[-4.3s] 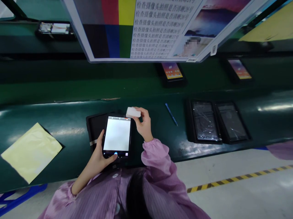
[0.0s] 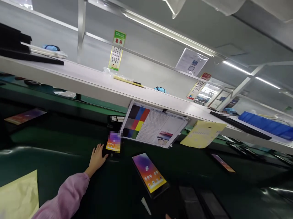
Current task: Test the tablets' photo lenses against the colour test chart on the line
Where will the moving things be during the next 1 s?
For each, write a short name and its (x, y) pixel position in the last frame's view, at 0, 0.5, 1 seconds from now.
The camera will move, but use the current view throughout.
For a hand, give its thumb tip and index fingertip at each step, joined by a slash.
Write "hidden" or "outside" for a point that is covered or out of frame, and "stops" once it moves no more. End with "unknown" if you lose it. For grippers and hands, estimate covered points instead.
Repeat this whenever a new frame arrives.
left hand: (108, 152)/(105, 145) (107, 146)/(107, 145) (89, 168)/(98, 167)

